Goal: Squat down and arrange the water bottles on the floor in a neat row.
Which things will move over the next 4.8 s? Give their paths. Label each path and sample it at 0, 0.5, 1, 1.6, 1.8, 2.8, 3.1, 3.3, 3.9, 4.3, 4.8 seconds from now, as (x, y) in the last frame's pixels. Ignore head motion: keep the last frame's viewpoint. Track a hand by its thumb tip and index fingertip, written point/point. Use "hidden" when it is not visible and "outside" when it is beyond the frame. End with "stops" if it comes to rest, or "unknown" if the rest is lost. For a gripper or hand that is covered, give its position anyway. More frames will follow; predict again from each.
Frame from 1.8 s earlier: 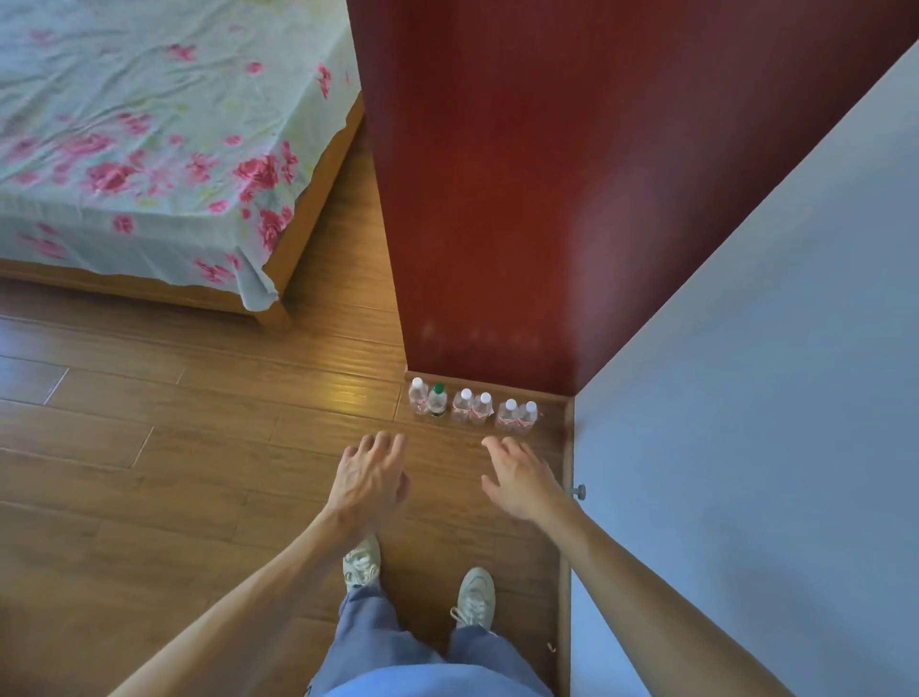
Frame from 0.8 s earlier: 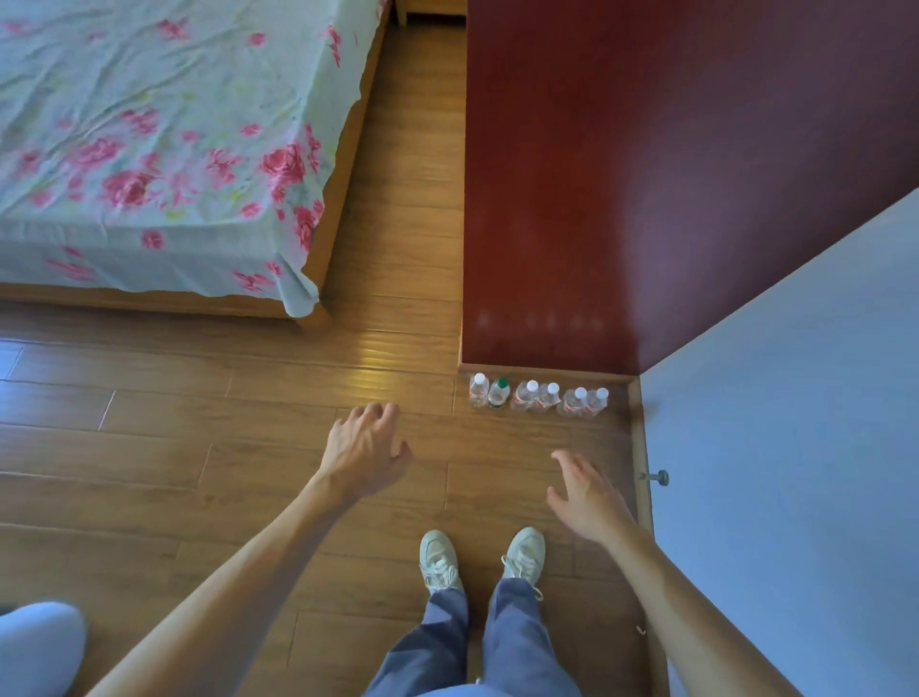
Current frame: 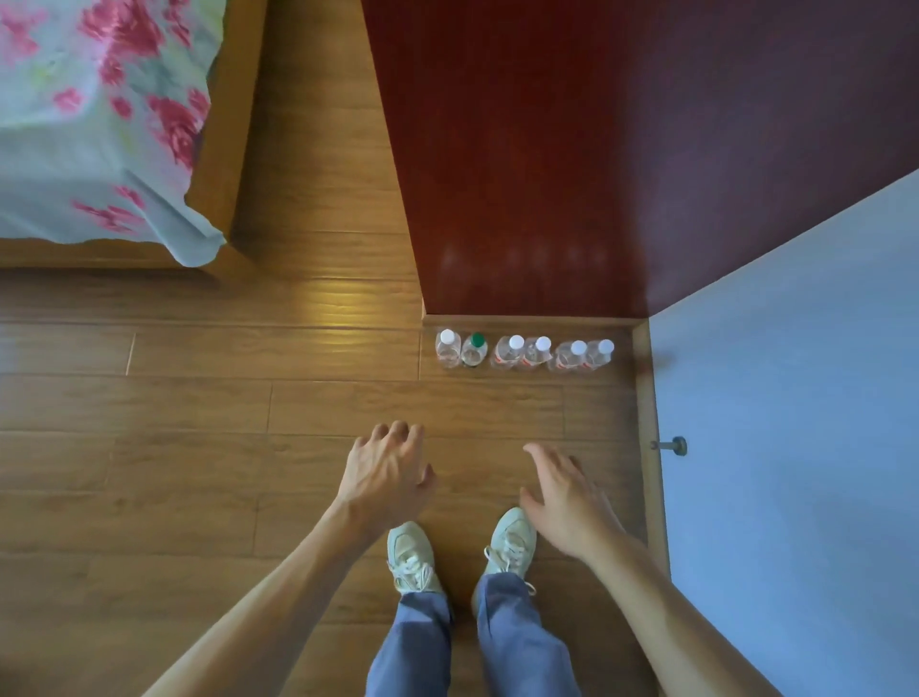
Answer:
green-capped water bottle: (474, 349) (474, 349) (474, 349) (474, 349) (474, 349) (472, 353) (475, 355) (475, 364) (473, 395) stops
left hand: (431, 465)/(419, 439) (463, 413)/(451, 396) (452, 362)/(443, 348) (449, 335)/(443, 317) (452, 340)/(447, 321) (450, 346)/(451, 335) stops
right hand: (519, 483)/(524, 445) (493, 421)/(496, 398) (486, 357)/(489, 339) (482, 334)/(482, 315) (477, 341)/(475, 323) (471, 349)/(473, 339) (476, 352)/(480, 345) (475, 362)/(480, 353) (475, 396)/(478, 384) (479, 402)/(481, 389) (496, 354)/(501, 345)

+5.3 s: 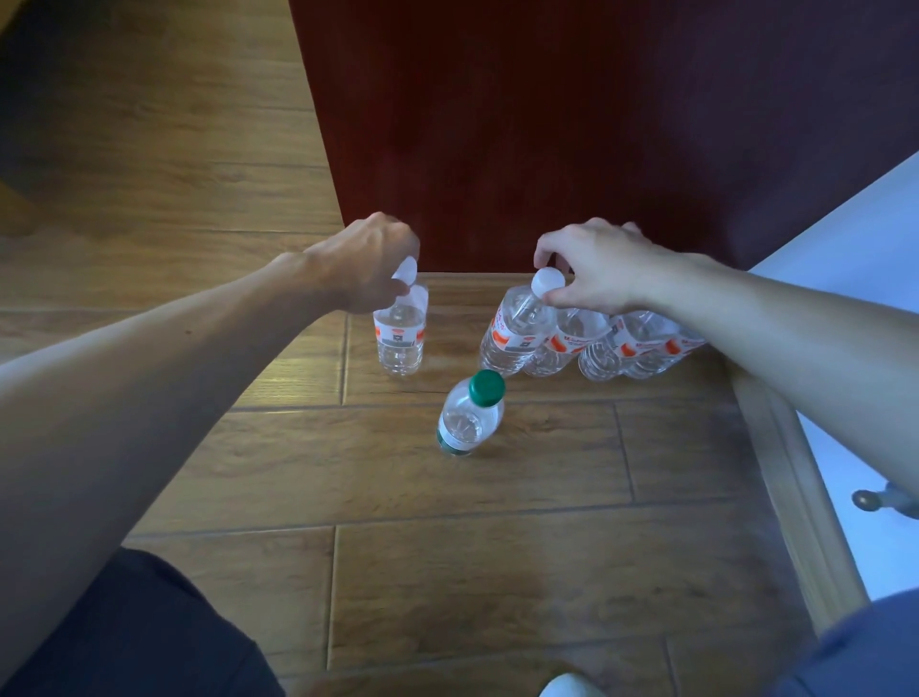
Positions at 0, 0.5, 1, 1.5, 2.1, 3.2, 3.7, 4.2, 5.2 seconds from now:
white-capped water bottle with red label: (401, 325) (403, 323) (397, 323) (396, 321) (394, 318) (392, 317) (400, 292) (399, 316) (405, 320)
white-capped water bottle with red label: (518, 326) (526, 328) (525, 329) (503, 321) (492, 324) (491, 320) stops
left hand: (406, 285)/(407, 266) (407, 281)/(412, 265) (394, 282)/(402, 269) (383, 279)/(404, 268) (368, 267)/(409, 269) (407, 256)/(376, 244) (382, 253)/(408, 237) (378, 273)/(416, 275) (414, 301)/(412, 275)
right hand: (541, 287)/(539, 264) (529, 291)/(545, 280) (543, 291)/(540, 279) (547, 281)/(517, 274) (532, 288)/(499, 278) (497, 277)/(500, 262) (500, 278)/(504, 264) (499, 277)/(499, 262) (509, 283)/(493, 264)

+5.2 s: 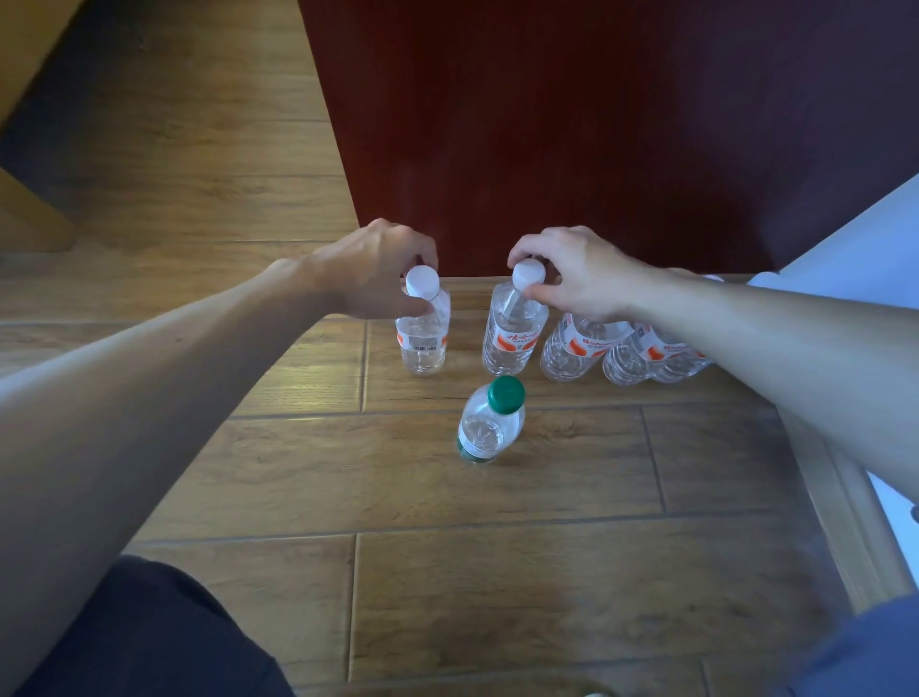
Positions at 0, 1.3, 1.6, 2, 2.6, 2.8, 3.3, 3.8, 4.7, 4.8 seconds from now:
white-capped water bottle with red label: (422, 326) (398, 300) (396, 295) (385, 291) (385, 291) (390, 292) (380, 290) (401, 302) stops
white-capped water bottle with red label: (514, 322) (487, 298) (462, 286) (458, 285) (436, 288) (439, 287) (429, 285) (443, 292) stops
left hand: (431, 307)/(429, 280) (393, 260)/(411, 237) (390, 256)/(404, 234) (373, 255)/(391, 237) (369, 248)/(388, 237) (378, 250)/(400, 232) (371, 249)/(390, 213) (390, 231)/(377, 184) (621, 258)/(635, 225) (634, 270)/(651, 236)
right hand: (528, 286)/(512, 268) (488, 255)/(482, 242) (467, 237)/(459, 223) (460, 238)/(452, 228) (438, 245)/(433, 231) (451, 245)/(442, 238) (445, 254)/(428, 211) (506, 251)/(495, 216) (760, 241)/(745, 217) (763, 262)/(747, 236)

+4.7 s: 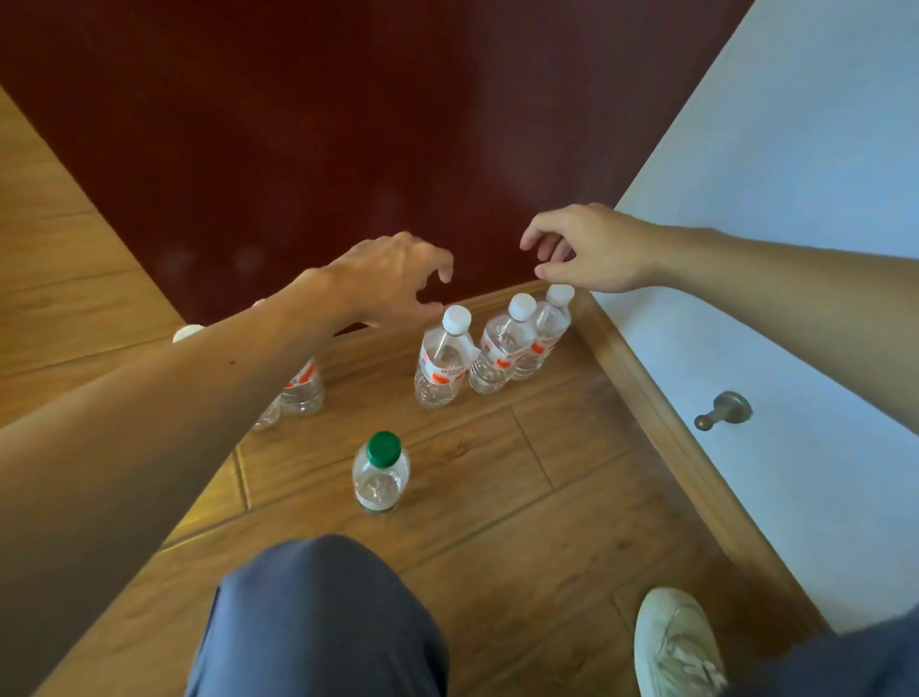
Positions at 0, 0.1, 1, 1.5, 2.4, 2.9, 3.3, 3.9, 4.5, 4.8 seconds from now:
white-capped water bottle with red label: (445, 359) (445, 359) (445, 363) (448, 364) (382, 329) (359, 347) stops
white-capped water bottle with red label: (501, 346) (501, 346) (503, 346) (502, 349) (434, 319) (411, 330) (411, 330) (402, 337) stops
left hand: (445, 304)/(449, 272) (459, 309)/(465, 277) (471, 330)/(464, 311) (473, 331)/(463, 314) (409, 292)/(385, 290) (338, 325)/(366, 313) (360, 323)/(370, 315) (362, 316)/(359, 291) (364, 294)/(315, 284) (360, 301)/(321, 286)
right hand: (536, 270)/(523, 252) (545, 283)/(531, 264) (529, 332)/(508, 315) (522, 333)/(519, 308) (449, 281)/(437, 285) (431, 299)/(411, 301) (419, 305)/(405, 304) (405, 307)/(386, 305) (374, 309)/(397, 285) (386, 307)/(405, 286)

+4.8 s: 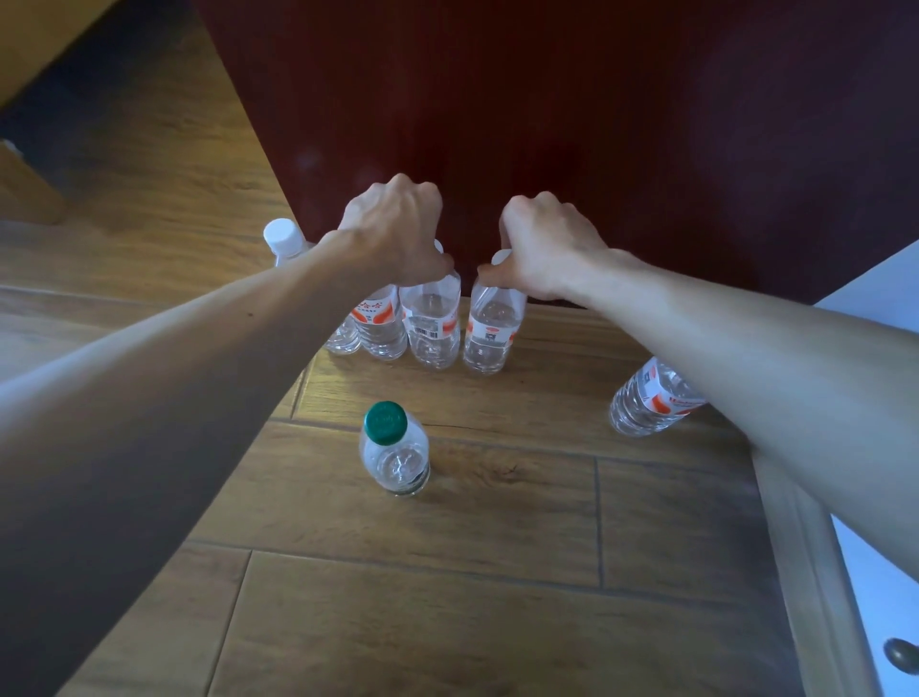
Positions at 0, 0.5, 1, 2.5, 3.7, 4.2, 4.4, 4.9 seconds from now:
green-capped water bottle: (395, 450) (395, 450) (395, 450) (395, 450) (399, 454) (402, 448) (419, 422) (446, 390)
white-capped water bottle with red label: (432, 313) (429, 307) (425, 309) (497, 287) stops
white-capped water bottle with red label: (655, 397) (655, 397) (655, 397) (655, 397) (666, 385) (664, 381) (657, 376) (576, 334)
left hand: (452, 255)/(420, 225) (438, 253)/(442, 223) (437, 256)/(445, 231) (476, 221)/(466, 178) (398, 468)/(430, 424) (391, 437)/(417, 420) (413, 411)/(432, 394) (451, 369)/(461, 349)
right hand: (477, 272)/(509, 255) (498, 270)/(500, 258) (490, 262)/(476, 255) (549, 271)/(542, 247) (722, 382)/(712, 350) (703, 363)/(707, 343) (696, 355)/(697, 340) (620, 302)/(608, 290)

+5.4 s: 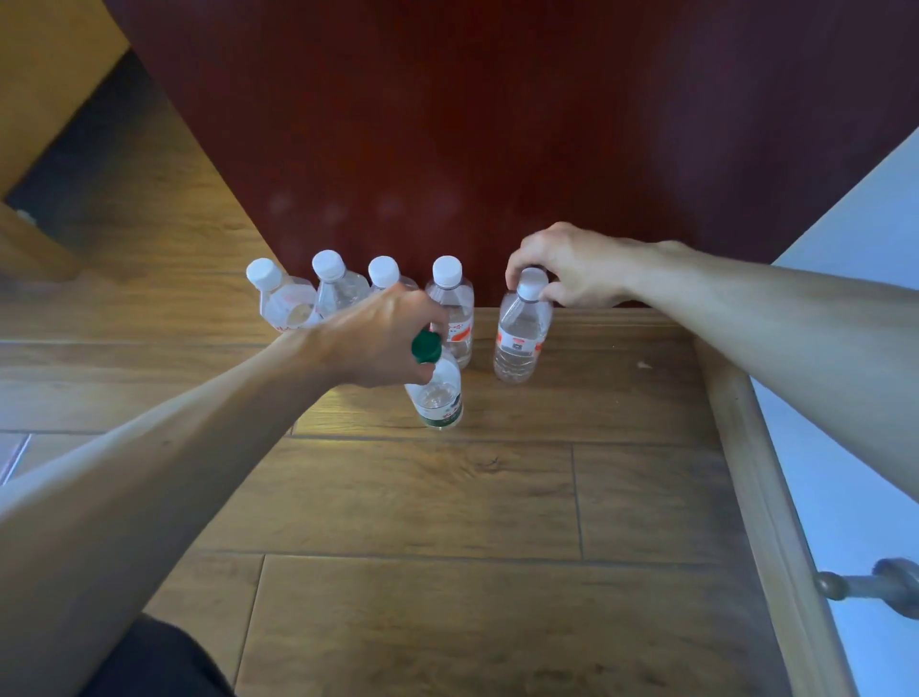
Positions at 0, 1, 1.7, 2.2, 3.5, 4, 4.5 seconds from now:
green-capped water bottle: (434, 385) (444, 385) (444, 387) (441, 380) (492, 366) (549, 342) (565, 328)
white-capped water bottle with red label: (523, 328) (525, 331) (515, 329) (506, 318) (514, 301) (483, 346) (483, 346)
left hand: (429, 361)/(439, 344) (443, 350)/(452, 338) (434, 362)/(450, 347) (429, 353)/(448, 344) (489, 332)/(510, 321) (561, 308)/(578, 291) (579, 292)/(589, 275)
right hand: (538, 298)/(510, 296) (514, 308)/(542, 283) (524, 295)/(516, 272) (519, 283)/(507, 271) (512, 278)/(504, 270) (669, 307)/(671, 289) (771, 371)/(782, 346)

